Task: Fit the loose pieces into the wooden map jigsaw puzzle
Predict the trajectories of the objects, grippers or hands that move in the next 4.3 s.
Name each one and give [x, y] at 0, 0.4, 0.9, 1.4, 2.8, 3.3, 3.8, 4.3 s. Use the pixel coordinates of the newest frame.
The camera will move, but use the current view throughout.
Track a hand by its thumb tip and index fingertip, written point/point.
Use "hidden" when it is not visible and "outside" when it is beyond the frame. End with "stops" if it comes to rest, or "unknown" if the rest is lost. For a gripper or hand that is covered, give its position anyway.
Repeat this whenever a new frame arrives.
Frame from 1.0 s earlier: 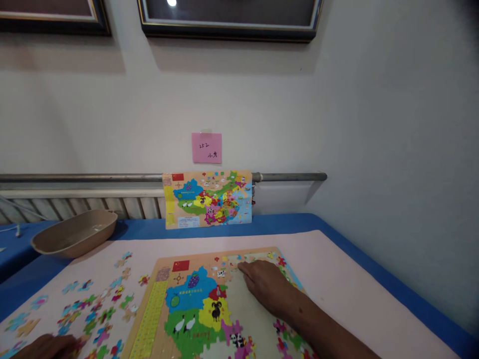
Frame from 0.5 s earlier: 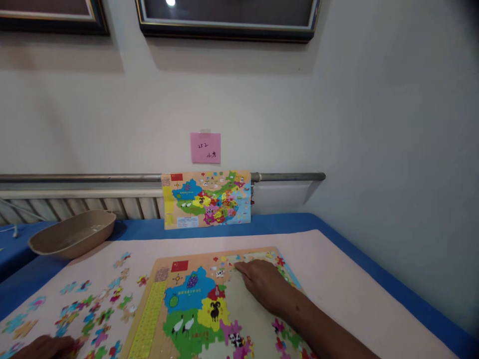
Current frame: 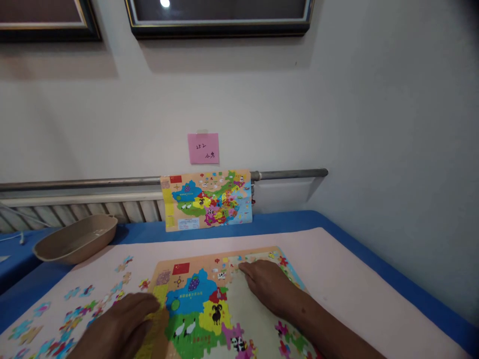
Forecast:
left hand: [146, 317]/[156, 307] [213, 285]/[225, 282] [215, 281]/[221, 287] [213, 285]/[220, 288] [213, 287]/[220, 288] [212, 289]/[220, 289] [214, 287]/[220, 288] [215, 283]/[220, 289]
right hand: [251, 273]/[246, 278] [251, 277]/[245, 280] [250, 276]/[245, 281] [250, 277]/[245, 282] [249, 254]/[246, 256] [237, 268]/[240, 271] stops

